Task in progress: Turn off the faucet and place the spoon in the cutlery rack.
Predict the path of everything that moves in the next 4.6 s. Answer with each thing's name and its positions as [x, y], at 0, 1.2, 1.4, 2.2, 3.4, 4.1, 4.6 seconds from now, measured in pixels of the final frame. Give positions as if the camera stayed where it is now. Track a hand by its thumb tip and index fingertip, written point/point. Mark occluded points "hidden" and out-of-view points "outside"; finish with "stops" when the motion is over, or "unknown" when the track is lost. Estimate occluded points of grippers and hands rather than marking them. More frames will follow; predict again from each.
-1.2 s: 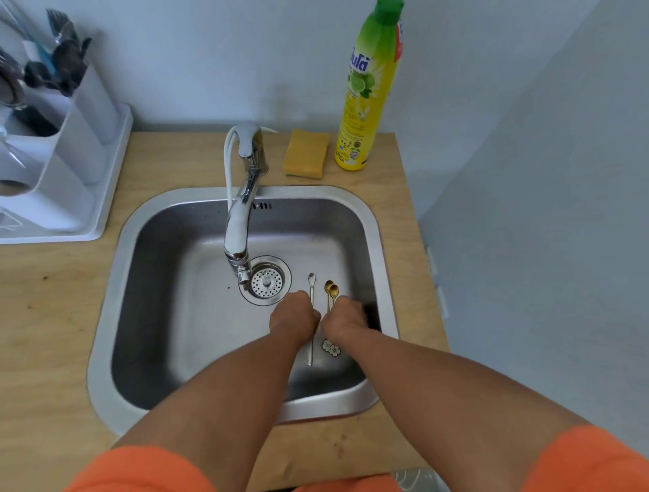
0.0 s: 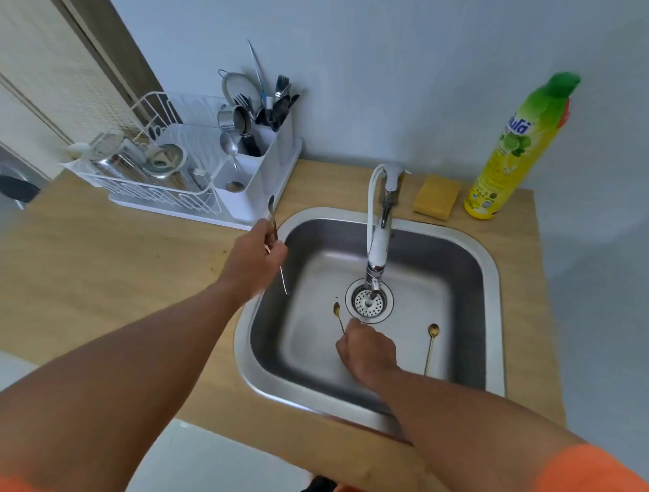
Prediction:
slim silver spoon: [277, 246] [218, 184] [224, 188] [230, 189] stops
gold spoon with flower handle: [344, 332] [250, 157] [245, 145] [252, 168] [257, 165] [257, 165] hidden
gold spoon with flower handle: [429, 356] [429, 356] [429, 356] [429, 356] [427, 357] [289, 279] [241, 136]
left hand: [277, 244]/[269, 248] [220, 185]/[218, 188] [222, 191]/[220, 196] [240, 273]/[238, 270] [236, 285]/[238, 260] stops
right hand: [350, 337]/[352, 338] [247, 133]/[250, 140] [246, 143]/[247, 152] [256, 169]/[249, 178] [424, 361]/[436, 360] [290, 278]/[295, 281] [243, 127]/[249, 133]

